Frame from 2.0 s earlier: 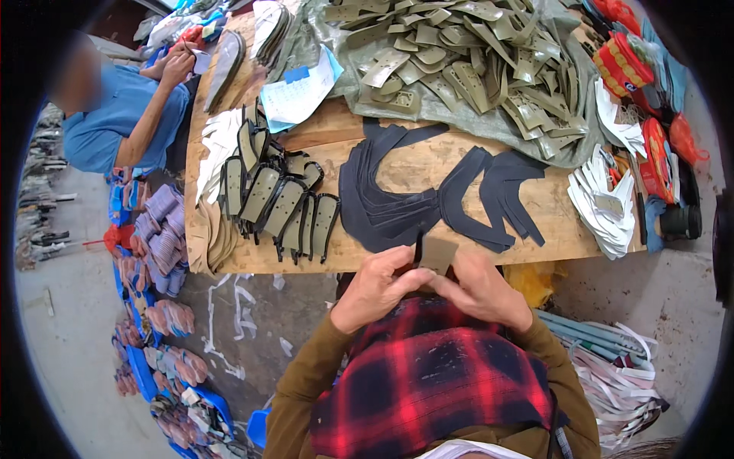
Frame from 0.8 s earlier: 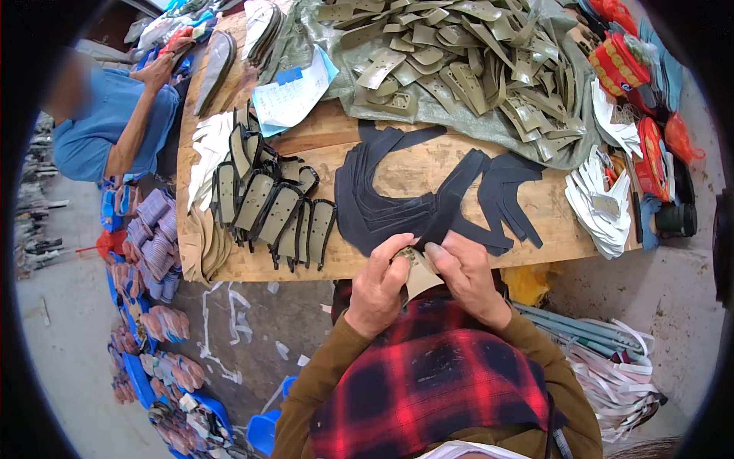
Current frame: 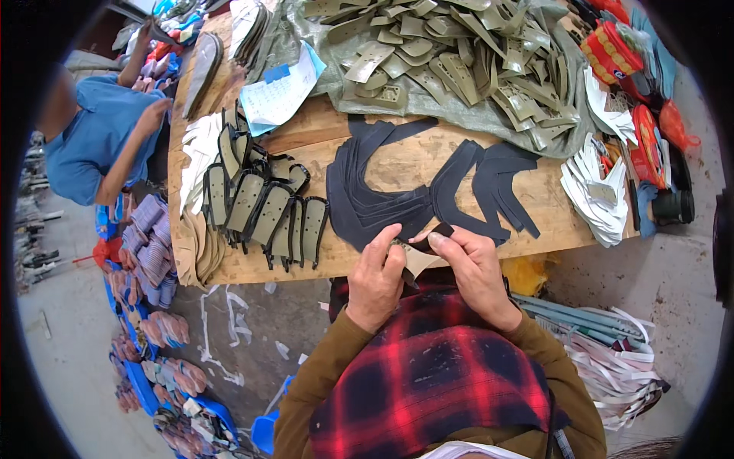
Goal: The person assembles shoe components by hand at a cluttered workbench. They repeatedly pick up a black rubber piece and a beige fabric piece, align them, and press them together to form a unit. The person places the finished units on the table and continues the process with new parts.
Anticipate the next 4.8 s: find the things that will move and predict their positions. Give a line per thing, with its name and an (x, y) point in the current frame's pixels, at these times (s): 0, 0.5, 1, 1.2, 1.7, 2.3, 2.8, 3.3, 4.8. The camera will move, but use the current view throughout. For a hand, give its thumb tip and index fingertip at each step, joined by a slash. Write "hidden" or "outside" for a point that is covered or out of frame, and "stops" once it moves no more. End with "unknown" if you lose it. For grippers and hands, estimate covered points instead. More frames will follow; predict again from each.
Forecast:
olive perforated plastic plate: (419, 260) (415, 241) (423, 274) (427, 282) (409, 261) (445, 306) (429, 287) (443, 291) (436, 257)
black curved fabric strip: (429, 240) (426, 233) (409, 268) (412, 274) (420, 238) (490, 318) (434, 301) (438, 307) (426, 250)
left hand: (396, 258)/(398, 248) (397, 248)/(399, 237) (432, 280)/(441, 270) (437, 287)/(448, 273) (389, 214)/(400, 236) (431, 292)/(418, 284) (401, 260)/(400, 263) (435, 289)/(439, 287) (434, 263)/(452, 271)
right hand: (435, 239)/(421, 239) (495, 219)/(462, 214) (437, 244)/(440, 253) (438, 236)/(444, 252) (409, 252)/(425, 255) (451, 290)/(449, 281) (443, 268)/(445, 257) (438, 262)/(442, 261) (439, 221)/(435, 222)

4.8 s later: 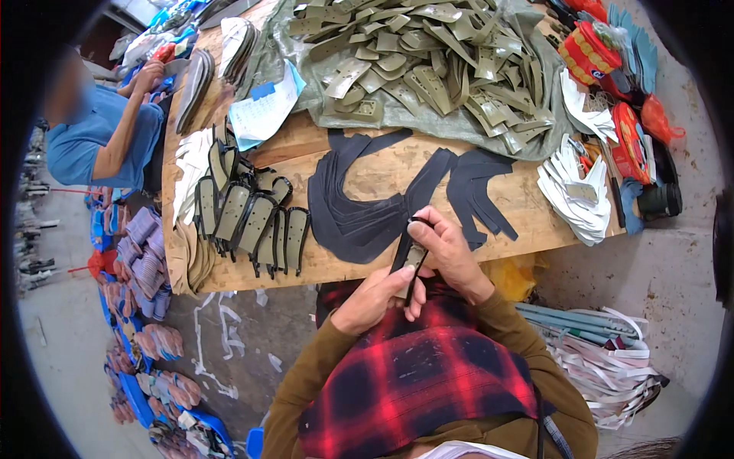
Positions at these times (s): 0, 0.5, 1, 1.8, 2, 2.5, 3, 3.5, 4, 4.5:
olive perforated plastic plate: (411, 262) (408, 266) (367, 257) (228, 180) stops
black curved fabric strip: (400, 255) (397, 260) (356, 246) (238, 181) stops
black curved fabric strip: (419, 193) (419, 193) (419, 193) (419, 193) (419, 193) (425, 216) (413, 213) (326, 234) (322, 254) (331, 227)
olive perforated plastic plate: (346, 78) (346, 78) (346, 78) (346, 78) (346, 78) (346, 78) (346, 78) (344, 67) (392, 67) (456, 231)
left hand: (408, 267)/(428, 275) (414, 281)/(429, 271) (372, 274)/(382, 268) (296, 245)/(282, 227) (398, 253)/(408, 247) (434, 252)/(424, 223) (428, 239)/(427, 220) (347, 243)/(371, 233) (326, 251)/(357, 236) (323, 223)/(338, 201)
right hand: (411, 227)/(409, 228) (420, 230)/(408, 231) (396, 269)/(392, 226) (438, 213)/(443, 211) (443, 212)/(450, 203) (445, 221)/(452, 219) (453, 213)/(453, 206) (354, 79)/(331, 64) (383, 65)/(395, 50) (456, 231)/(447, 228)

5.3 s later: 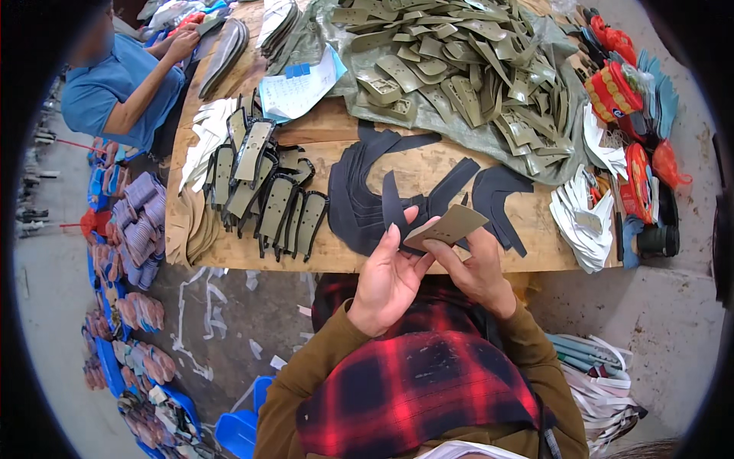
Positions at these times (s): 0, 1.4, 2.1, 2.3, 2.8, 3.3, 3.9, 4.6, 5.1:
black curved fabric strip: (398, 224) (396, 236) (413, 243) (411, 243) (409, 212) (410, 226) (423, 208) (418, 219) (422, 224)
olive perforated plastic plate: (447, 227) (424, 269) (418, 258) (425, 261) (410, 255) (425, 240) (408, 249) (398, 249) (401, 250)
left hand: (390, 225)/(416, 209) (388, 244)/(389, 234) (399, 263)/(410, 242) (404, 256)/(420, 252) (409, 228)/(409, 233) (409, 247)/(409, 238) (412, 259)/(407, 238) (388, 255)/(394, 240) (396, 252)/(393, 241)
right hand: (430, 246)/(437, 219) (432, 271)/(432, 257) (427, 265)/(429, 252) (413, 282)/(413, 253) (398, 277)/(397, 257) (414, 265)/(412, 245) (422, 227)/(408, 226) (418, 221)/(411, 215) (424, 227)/(416, 224)

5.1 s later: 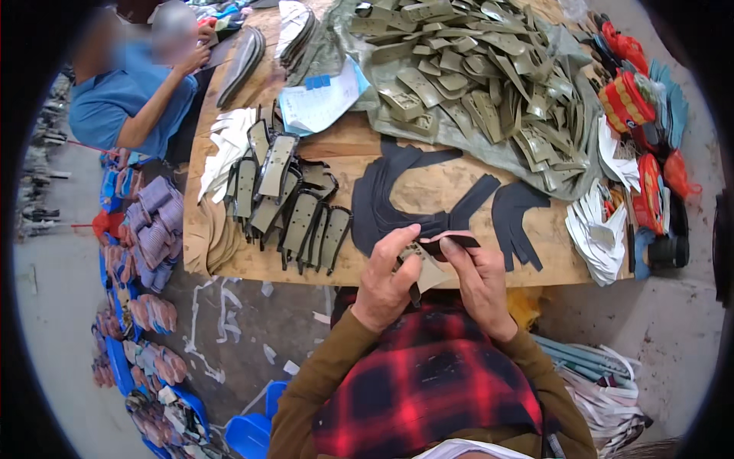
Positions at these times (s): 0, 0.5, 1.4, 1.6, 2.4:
black curved fabric strip: (445, 242) (430, 236) (437, 254) (436, 256) (430, 273)
olive perforated plastic plate: (424, 267) (411, 254) (428, 268) (423, 260) (438, 286)
left hand: (419, 268)/(418, 259) (403, 258)/(408, 245) (411, 268)/(417, 255) (418, 265)/(416, 256) (450, 282)/(455, 276)
right hand: (448, 246)/(439, 242) (436, 237)/(425, 238) (460, 251)/(441, 248) (498, 242)/(474, 235) (454, 242)/(457, 257)

